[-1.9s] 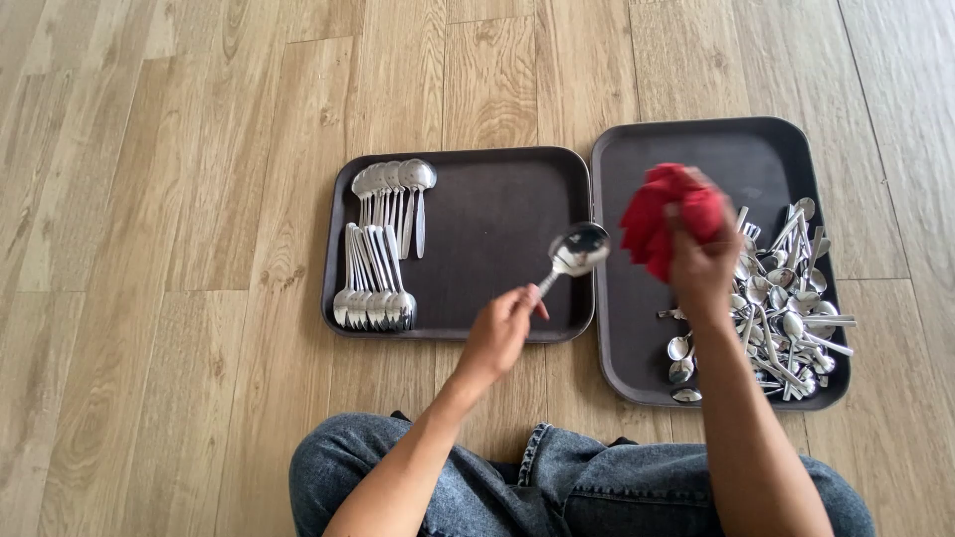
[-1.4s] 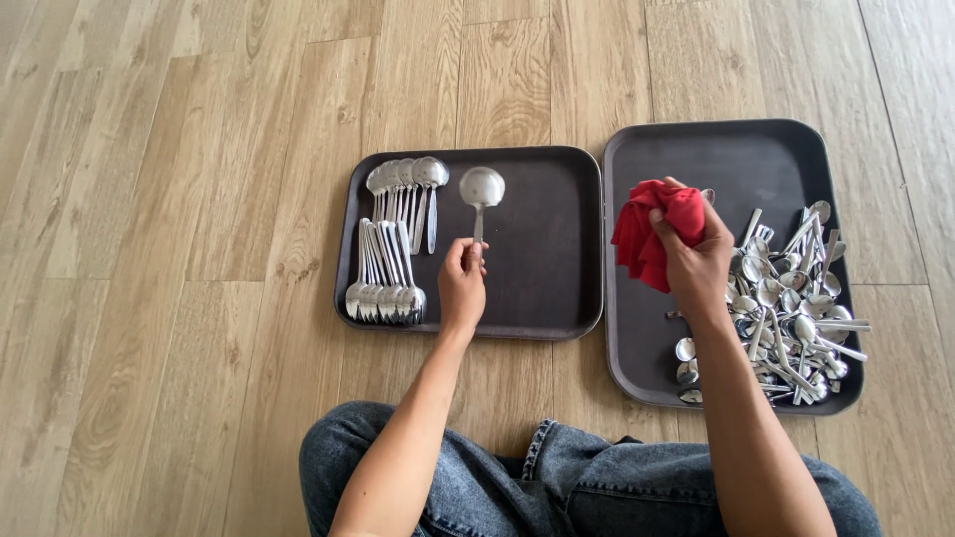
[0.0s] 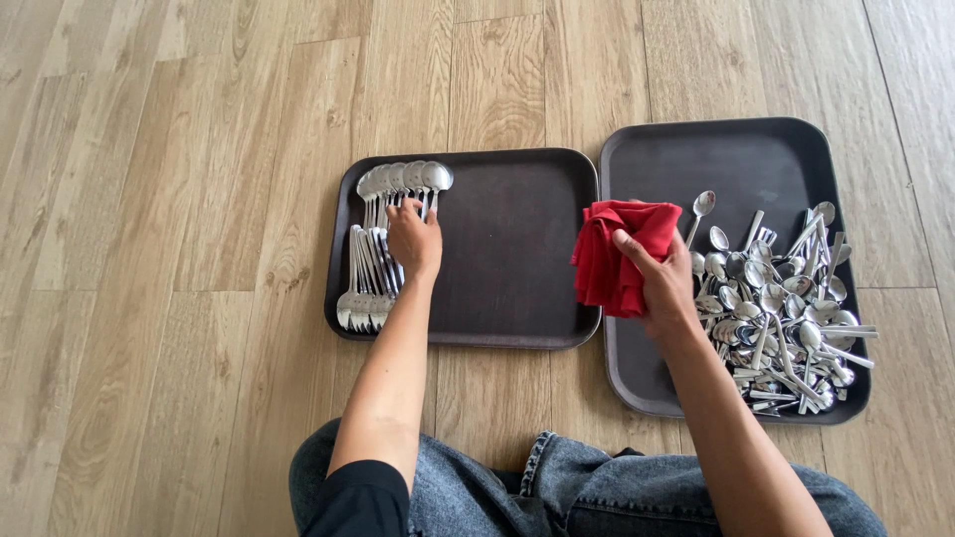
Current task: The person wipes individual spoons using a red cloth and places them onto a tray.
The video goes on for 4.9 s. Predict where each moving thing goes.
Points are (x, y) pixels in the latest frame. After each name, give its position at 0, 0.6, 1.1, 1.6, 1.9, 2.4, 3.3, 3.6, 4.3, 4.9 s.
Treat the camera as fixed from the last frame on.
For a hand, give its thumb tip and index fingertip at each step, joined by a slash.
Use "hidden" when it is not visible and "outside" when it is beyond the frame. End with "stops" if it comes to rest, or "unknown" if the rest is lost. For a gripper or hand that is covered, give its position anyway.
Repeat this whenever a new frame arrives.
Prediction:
red cloth: (619, 254) (548, 279) (563, 292) (573, 301) (522, 249) (504, 245) (526, 271) (533, 282) (540, 269) (532, 274)
small steel teaspoon: hidden hidden hidden hidden hidden hidden (620, 240) (589, 260) (553, 284) (550, 292)
left hand: (430, 212)/(422, 210) (553, 259)/(542, 259) (534, 268)/(520, 219) (561, 295)/(559, 288) (513, 254)/(507, 237) (489, 240)/(484, 223) (508, 258)/(512, 246) (487, 246)/(510, 222) (528, 260)/(537, 265) (537, 271)/(530, 256)
right hand: (606, 228)/(621, 216) (572, 249)/(568, 242) (572, 288)/(566, 258) (661, 233)/(647, 235) (748, 268)/(758, 259) (760, 305)/(787, 284) (629, 264)/(623, 223) (602, 270)/(583, 257) (559, 292)/(543, 284) (558, 300)/(544, 296)

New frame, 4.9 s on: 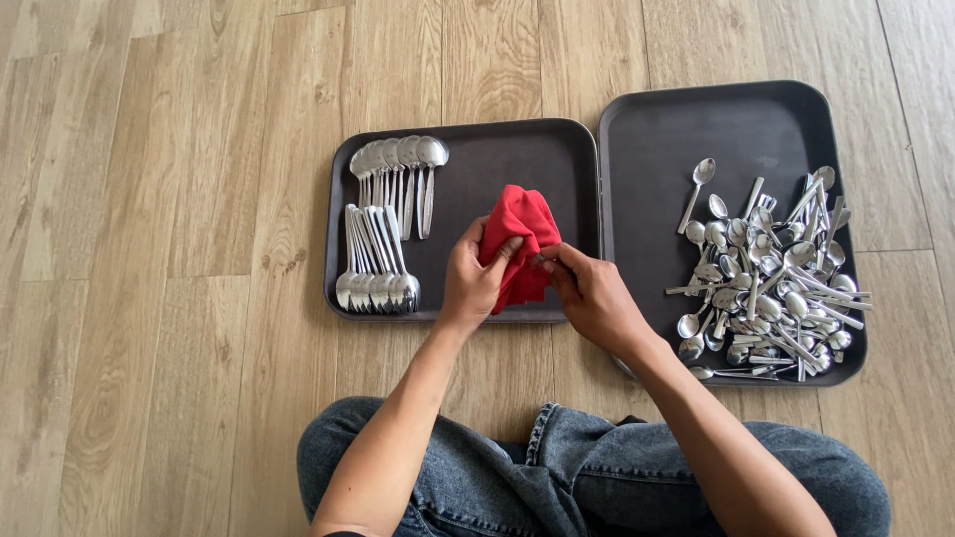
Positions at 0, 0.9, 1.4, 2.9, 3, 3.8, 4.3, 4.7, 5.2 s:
red cloth: (521, 242) (526, 241) (522, 243) (490, 221) (508, 229) (460, 220) (507, 234) (359, 202) (328, 186)
small steel teaspoon: (539, 260) (530, 267) (539, 267) (526, 246) (531, 242) (515, 259) (512, 274) (538, 256) (576, 229)
left hand: (525, 238)/(518, 223) (514, 226)/(519, 243) (523, 235)/(516, 239) (460, 216)/(473, 200) (482, 219)/(502, 204) (433, 198)/(456, 213) (511, 215)/(511, 231) (317, 182)/(343, 172) (278, 199)/(317, 165)
right hand: (547, 266)/(533, 264) (533, 274)/(519, 267) (543, 276)/(526, 265) (548, 257)/(530, 261) (546, 260)/(526, 256) (528, 281)/(511, 283) (526, 280)/(511, 284) (550, 266)/(527, 271) (582, 245)/(564, 236)

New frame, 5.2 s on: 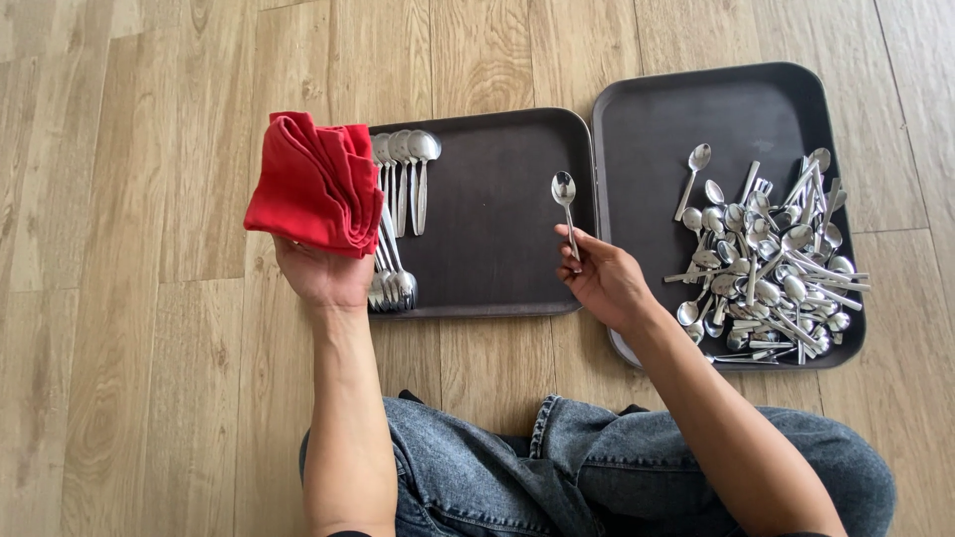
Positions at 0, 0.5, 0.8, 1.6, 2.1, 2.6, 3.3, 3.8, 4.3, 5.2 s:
red cloth: (316, 183) (333, 184) (338, 192) (353, 186) (365, 184) (372, 188) (436, 199) (529, 234) stops
small steel teaspoon: (569, 219) (589, 177) (580, 161) (573, 149) (572, 144) (568, 164) stops
small steel teaspoon: (691, 180) (691, 180) (691, 180) (691, 180) (691, 180) (702, 175) (661, 151) (536, 250) (542, 264) (532, 266)
left hand: (265, 198)/(304, 162) (272, 181)/(320, 148) (272, 191)/(330, 155) (294, 201)/(337, 164) (309, 195)/(349, 164) (313, 197)/(359, 166) (377, 197)/(417, 167) (488, 206)/(525, 221) (523, 225)/(530, 261) (531, 213)/(538, 250)
right hand: (577, 235)/(557, 227) (589, 196)/(587, 186) (581, 176)/(579, 164) (580, 167)/(578, 162) (578, 160)/(573, 155) (689, 181)/(714, 156) (669, 155)/(682, 129) (556, 250)/(544, 235) (533, 271)/(525, 276) (539, 268)/(530, 272)

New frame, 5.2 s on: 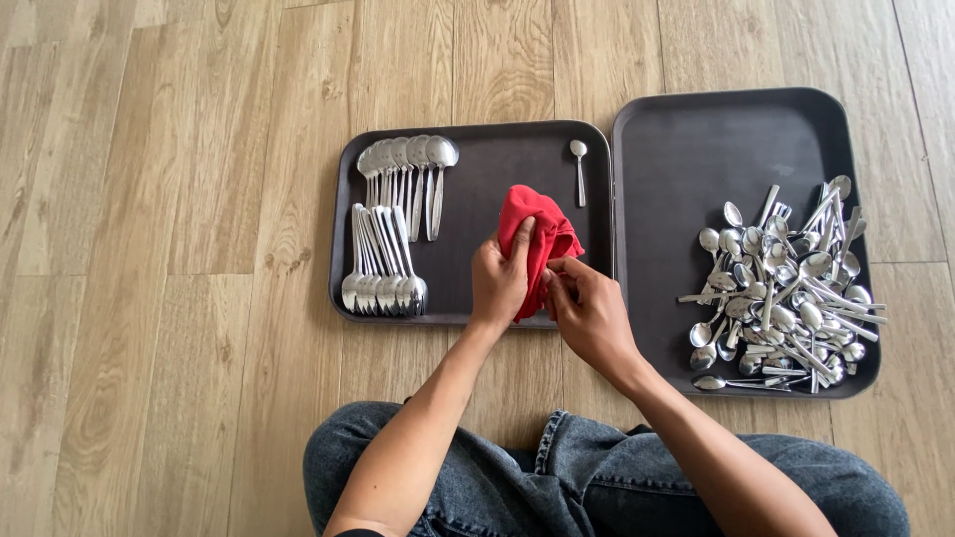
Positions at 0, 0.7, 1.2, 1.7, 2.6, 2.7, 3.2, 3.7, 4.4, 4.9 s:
red cloth: (537, 243) (531, 234) (478, 223) (516, 231) (456, 220) (494, 221) (531, 240) (519, 233) hidden hidden
small steel teaspoon: (546, 268) (545, 264) (562, 249) (547, 260) (533, 259) (547, 250) (538, 267) (535, 265) (549, 247) (584, 159)
left hand: (540, 219)/(546, 256) (535, 222)/(532, 250) (459, 201)/(476, 224) (521, 224)/(513, 236) (427, 193)/(452, 218) (465, 210)/(486, 234) (527, 223)/(526, 252) (520, 207)/(523, 240) unknown
right hand: (546, 275)/(537, 278) (543, 274)/(540, 273) (568, 265)/(559, 275) (553, 279)/(546, 273) (541, 279)/(525, 286) (552, 268)/(538, 275) (535, 277)/(526, 282) (538, 274)/(524, 288) (554, 259)/(546, 255) (581, 168)/(583, 162)

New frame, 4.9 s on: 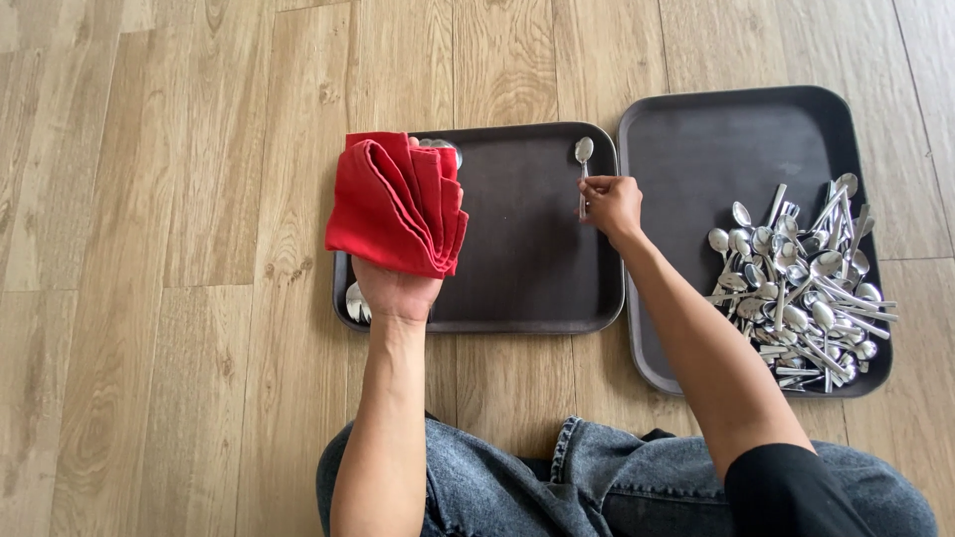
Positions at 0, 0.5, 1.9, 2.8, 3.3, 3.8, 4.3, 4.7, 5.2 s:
small steel teaspoon: (585, 200) (585, 200) (591, 155) (584, 173) stops
small steel teaspoon: hidden hidden hidden hidden (781, 215) (803, 196) (713, 169) (573, 238) (543, 272)
right hand: (580, 186)/(582, 179) (580, 174)/(581, 165) (593, 174)/(594, 169) (635, 163)/(634, 158) (766, 212)/(772, 209) (797, 191)/(791, 185) (713, 193)/(708, 143) (586, 251)/(572, 237) (544, 285)/(534, 274)

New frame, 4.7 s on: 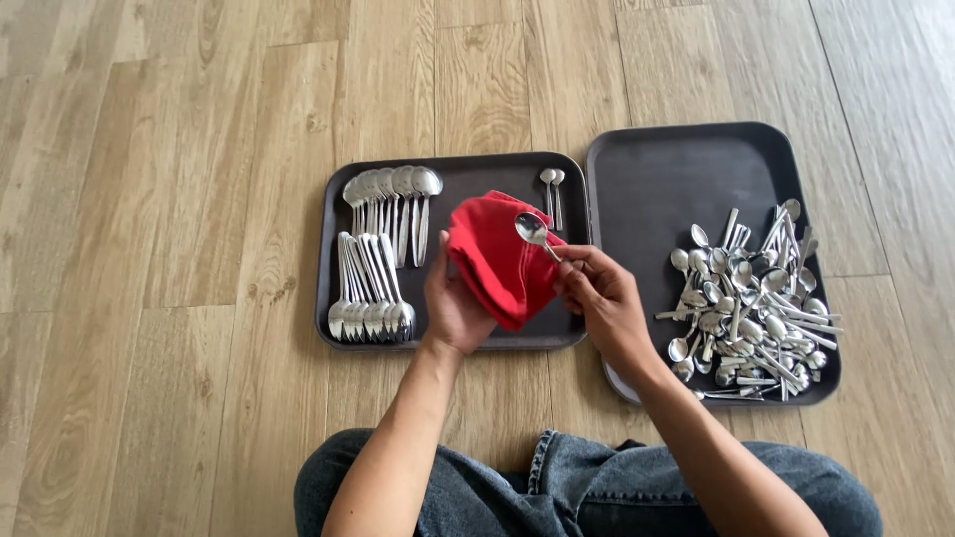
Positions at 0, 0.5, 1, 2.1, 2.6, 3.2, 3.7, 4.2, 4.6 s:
red cloth: (503, 257) (508, 259) (503, 256) (511, 256) (496, 249) (513, 256) (513, 270) (504, 275) (522, 262)
small steel teaspoon: (551, 251) (524, 284) (527, 276) (543, 288) (516, 261) (526, 295) (523, 301) (514, 291) (536, 284)
left hand: (441, 225)/(494, 220) (491, 249)/(501, 267) (505, 242)/(507, 257) (510, 263)/(503, 264) (467, 234)/(489, 252) (513, 252)/(502, 245) (510, 251)/(512, 264) (478, 244)/(503, 275) (506, 252)/(521, 257)
right hand: (564, 263)/(550, 250) (524, 297)/(515, 286) (533, 283)/(522, 276) (534, 292)/(540, 294) (526, 276)/(517, 271) (521, 290)/(512, 290) (522, 296)/(515, 294) (512, 294)/(504, 293) (528, 279)/(518, 274)

